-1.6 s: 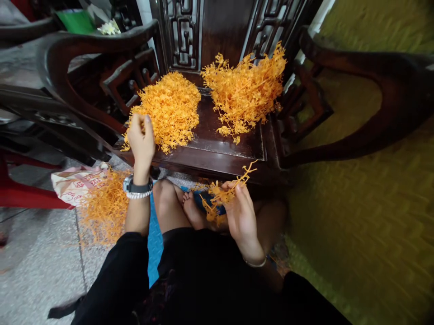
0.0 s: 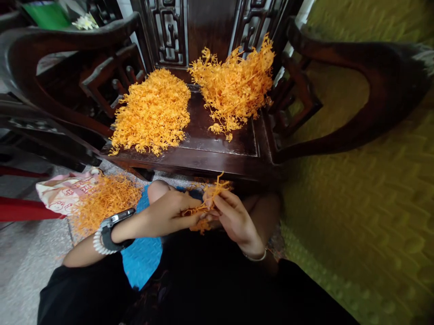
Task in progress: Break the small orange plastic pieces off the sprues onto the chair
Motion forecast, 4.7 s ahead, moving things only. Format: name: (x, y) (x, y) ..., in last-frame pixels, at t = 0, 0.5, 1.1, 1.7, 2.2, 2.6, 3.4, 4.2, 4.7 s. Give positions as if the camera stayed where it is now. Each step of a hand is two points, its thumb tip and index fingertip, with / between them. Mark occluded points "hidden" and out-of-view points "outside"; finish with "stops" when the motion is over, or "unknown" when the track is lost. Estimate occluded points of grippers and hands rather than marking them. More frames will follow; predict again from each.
orange plastic sprue: (209, 203) (214, 212) (243, 213) (223, 193) (256, 183) (219, 180) (243, 165) (252, 188) (232, 208)
left hand: (204, 214)/(197, 223) (199, 219)/(193, 231) (156, 199)/(171, 195) (225, 213)/(211, 207) (156, 211)/(163, 225) (136, 113)/(137, 91) (153, 99)/(149, 83) (217, 209)/(213, 206) (205, 206)/(203, 212)
right hand: (212, 196)/(210, 206) (219, 198)/(215, 208) (266, 188)/(252, 192) (219, 191)/(223, 195) (283, 175)/(259, 195) (220, 167)/(222, 176) (250, 158)/(249, 166) (295, 162)/(286, 181) (250, 225)/(242, 222)

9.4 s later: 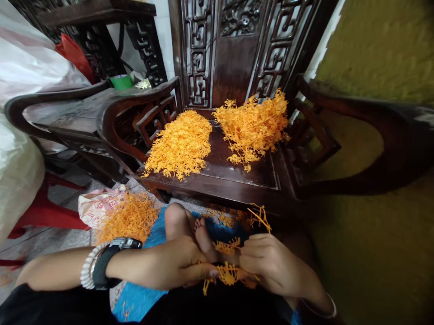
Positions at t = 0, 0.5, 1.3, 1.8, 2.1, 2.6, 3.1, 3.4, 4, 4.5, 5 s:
orange plastic sprue: (233, 264) (237, 232) (238, 226) (238, 238) (261, 215) (257, 205) (250, 211) (235, 223) (239, 232) (243, 219) (251, 221)
left hand: (220, 272)/(194, 279) (205, 215)/(218, 212) (199, 213)/(202, 211) (191, 222)/(187, 237) (171, 136)/(167, 140) (183, 122)/(180, 113) (253, 225)/(243, 223) (233, 240)/(230, 249) (168, 138)/(165, 142) (176, 137)/(160, 139) (232, 220)/(233, 226)
right hand: (241, 268)/(251, 280) (244, 231)/(246, 250) (243, 225)/(248, 243) (258, 238)/(264, 257) (274, 203)/(270, 219) (286, 184)/(280, 205) (257, 199)/(258, 218) (262, 217)/(267, 244) (250, 203)/(256, 220) (262, 199)/(265, 218) (274, 199)/(275, 218)

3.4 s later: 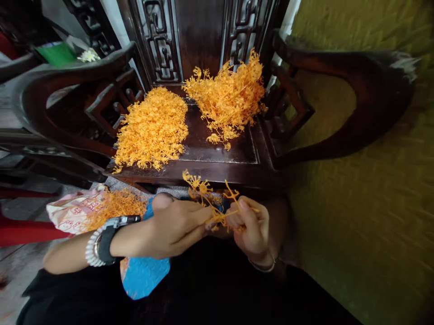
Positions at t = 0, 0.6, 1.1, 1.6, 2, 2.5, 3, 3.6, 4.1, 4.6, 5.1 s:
orange plastic sprue: (214, 208) (222, 213) (225, 199) (232, 201) (215, 211) (210, 244) (236, 205) (223, 185) (211, 203) (231, 204) (212, 191)
left hand: (211, 226)/(210, 235) (131, 124)/(130, 129) (141, 122)/(124, 127) (214, 203)/(216, 208) (196, 206)/(197, 211) (194, 250)/(179, 249) (135, 181)/(114, 195) (152, 119)/(131, 104) (200, 181)/(192, 188) (93, 166)/(113, 167) (136, 130)/(132, 126)
right hand: (239, 197)/(246, 222) (230, 183)/(238, 198) (241, 177)/(245, 195) (251, 176)/(253, 194) (203, 214)/(210, 226) (218, 248)/(236, 260) (248, 202)/(258, 221) (232, 183)/(232, 201) (209, 205)/(217, 222) (235, 204)/(242, 225) (220, 190)/(223, 207)

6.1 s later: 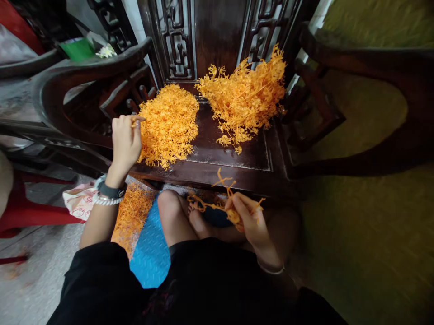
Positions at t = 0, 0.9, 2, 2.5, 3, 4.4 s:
orange plastic sprue: (226, 203) (239, 190) (242, 187) (248, 201) (246, 207) (234, 226)
left hand: (137, 121)/(142, 120) (162, 128)/(149, 113) (156, 134)/(157, 131) (218, 204)/(222, 214) (149, 201)/(182, 202) (211, 227)/(206, 238)
right hand: (233, 196)/(229, 211) (243, 181)/(234, 185) (247, 181)/(242, 184) (251, 199)/(244, 207) (266, 196)/(260, 206) (234, 197)/(237, 224)

